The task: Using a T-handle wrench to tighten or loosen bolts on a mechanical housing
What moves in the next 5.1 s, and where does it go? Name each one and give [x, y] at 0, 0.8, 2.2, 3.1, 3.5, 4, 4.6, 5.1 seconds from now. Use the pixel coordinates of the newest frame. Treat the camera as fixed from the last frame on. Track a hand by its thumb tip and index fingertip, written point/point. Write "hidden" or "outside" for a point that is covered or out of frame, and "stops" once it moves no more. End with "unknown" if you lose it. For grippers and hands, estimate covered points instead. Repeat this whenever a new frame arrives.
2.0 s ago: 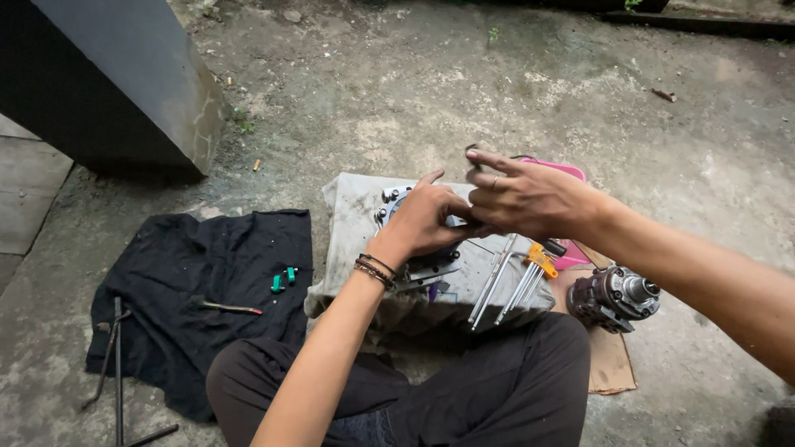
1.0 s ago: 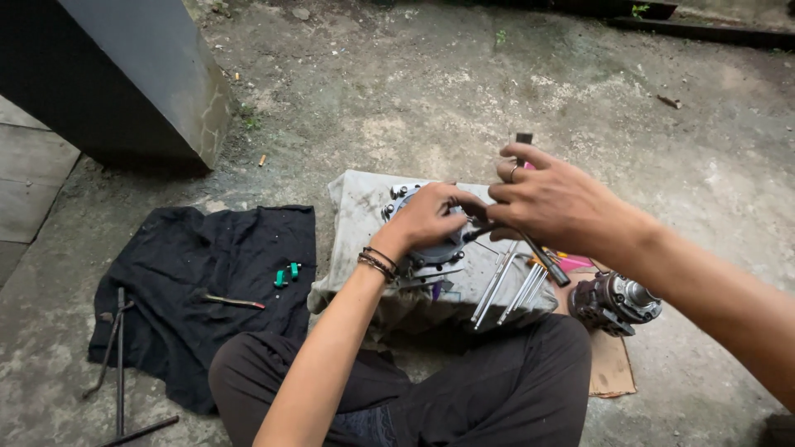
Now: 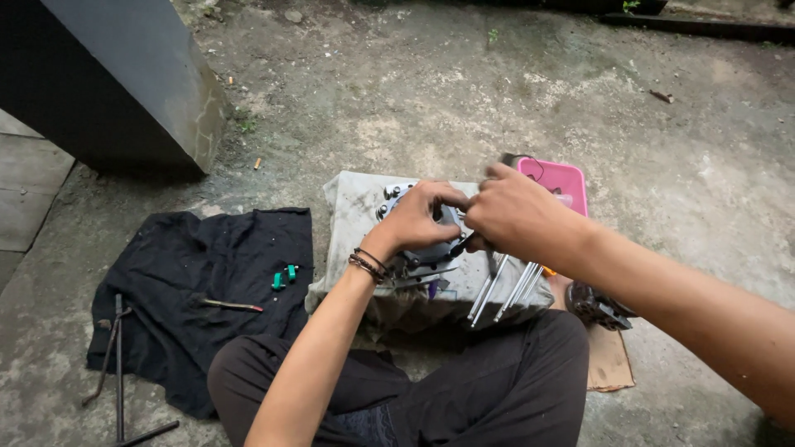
left hand: [454, 230]/[471, 215] [474, 244]/[470, 231] [471, 241]/[474, 231] [472, 247]/[474, 233] stops
right hand: [469, 245]/[492, 231] [476, 238]/[500, 227] [494, 220]/[481, 224] [492, 228]/[501, 228] [476, 227]/[508, 230] [481, 223]/[497, 228] [497, 216]/[479, 220] [482, 229]/[507, 227]

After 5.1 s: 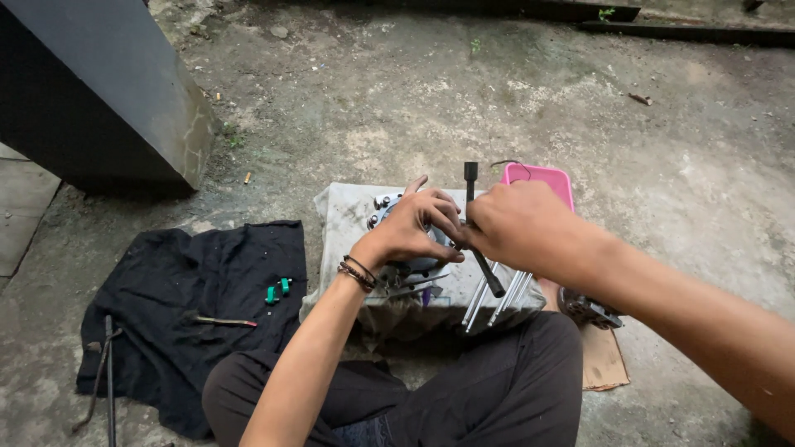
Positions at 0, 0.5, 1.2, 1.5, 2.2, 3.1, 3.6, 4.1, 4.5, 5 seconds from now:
left hand: [461, 254]/[463, 242] [461, 256]/[465, 242] [458, 255]/[462, 241] [458, 255]/[460, 243] [457, 253]/[459, 241] [451, 251]/[448, 242] stops
right hand: [472, 235]/[496, 231] [479, 232]/[490, 231] [480, 221]/[481, 231] [467, 240]/[492, 234] [463, 238]/[487, 239] [480, 223]/[473, 223] [458, 232]/[485, 228] stops

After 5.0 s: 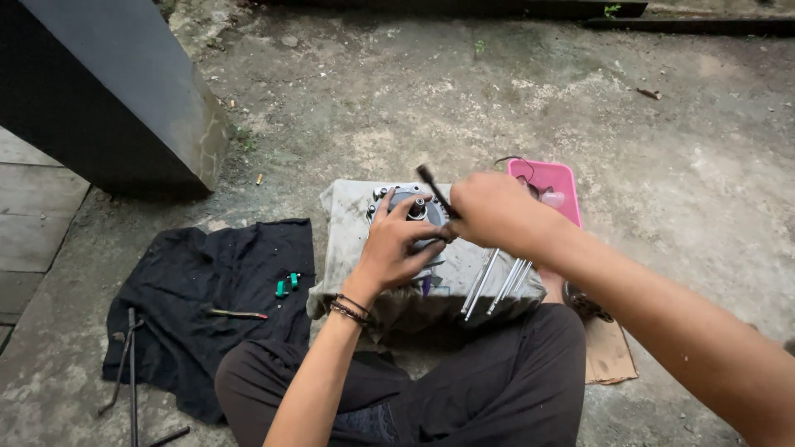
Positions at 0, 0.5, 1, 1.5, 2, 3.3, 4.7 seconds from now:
black three-way socket wrench: [456, 222] [454, 219] [453, 215] [456, 220] [459, 220] [460, 219] [404, 211]
left hand: [442, 243]/[445, 234] [441, 240]/[443, 230] [441, 241]/[441, 233] [438, 245]/[443, 234] [441, 243]/[444, 233] [411, 219]/[406, 173] [396, 247]/[391, 226]
right hand: [459, 230]/[473, 217] [461, 196]/[443, 189] [444, 220]/[467, 231] [467, 206]/[461, 216] [468, 214]/[493, 211] [457, 239]/[468, 234] [401, 210]/[409, 209]

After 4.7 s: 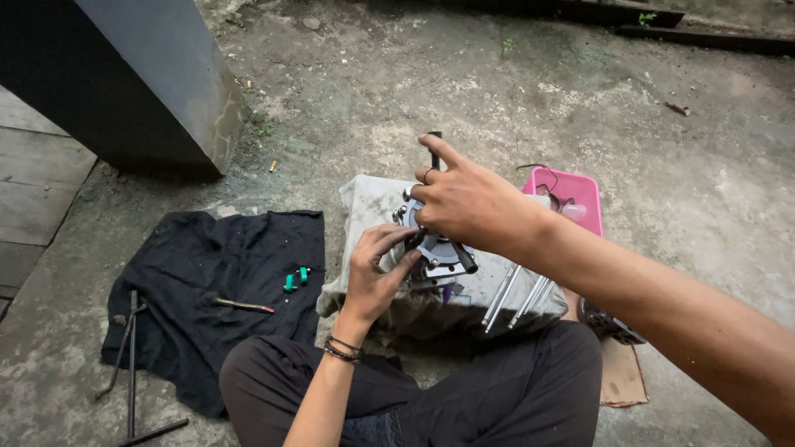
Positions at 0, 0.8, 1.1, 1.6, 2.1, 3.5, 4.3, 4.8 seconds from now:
left hand: [422, 253]/[418, 230] [423, 250]/[418, 239] [420, 249]/[418, 235] [418, 240]/[416, 233] stops
right hand: [430, 215]/[439, 214] [429, 216]/[432, 222] [444, 215]/[439, 216] [417, 220]/[443, 200] [437, 212]/[445, 209] [407, 215]/[433, 217] [420, 222]/[444, 227] [444, 190]/[427, 185]

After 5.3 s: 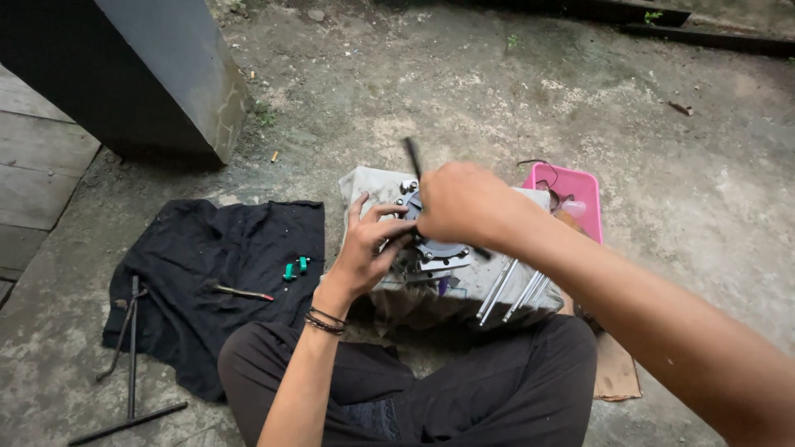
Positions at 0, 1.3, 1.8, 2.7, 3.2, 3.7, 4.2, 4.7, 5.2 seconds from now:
black three-way socket wrench: [427, 214] [430, 219] [427, 209] [433, 210] [435, 211] [434, 209] [442, 209] [440, 200] [444, 205]
left hand: [410, 236]/[417, 225] [418, 240]/[420, 228] [417, 241]/[420, 224] [417, 233]/[421, 223] [415, 233]/[426, 220] [413, 236]/[421, 218] [416, 236]/[423, 226] [428, 252]/[405, 198] [441, 241]/[432, 212]
right hand: [419, 221]/[446, 212] [450, 192]/[452, 178] [415, 214]/[444, 220] [422, 212]/[455, 212] [449, 197]/[447, 200] [419, 203]/[453, 206] [438, 215]/[460, 202] [432, 211]/[457, 213] [431, 212]/[454, 209]

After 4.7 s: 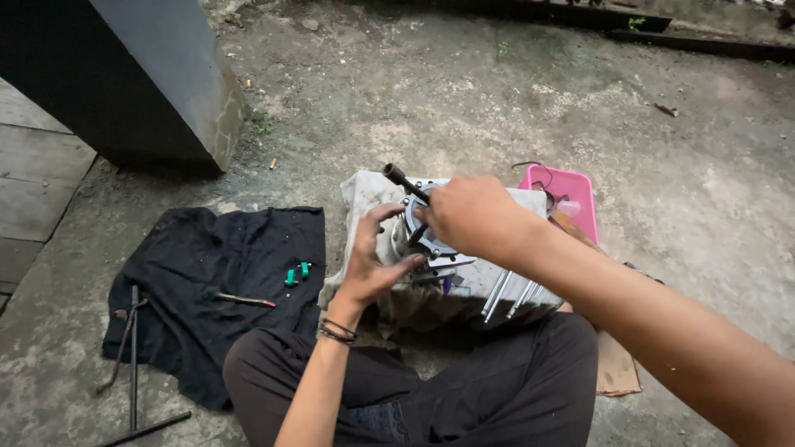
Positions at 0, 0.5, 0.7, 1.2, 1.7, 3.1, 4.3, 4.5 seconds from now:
black three-way socket wrench: [437, 207] [442, 212] [436, 214] [449, 215] [446, 219] [438, 219] [436, 178] [434, 175]
left hand: [427, 258]/[404, 205] [439, 247]/[430, 219] [443, 252]/[400, 197] [456, 273]/[392, 189] [455, 272]/[410, 201] [456, 267]/[405, 200] [434, 244]/[410, 195] [415, 204]/[413, 181]
right hand: [430, 218]/[454, 219] [430, 219]/[452, 215] [421, 222]/[442, 217] [440, 226]/[456, 215] [449, 219]/[441, 216] [426, 234]/[449, 227] [428, 190]/[441, 185] [429, 189]/[436, 180]

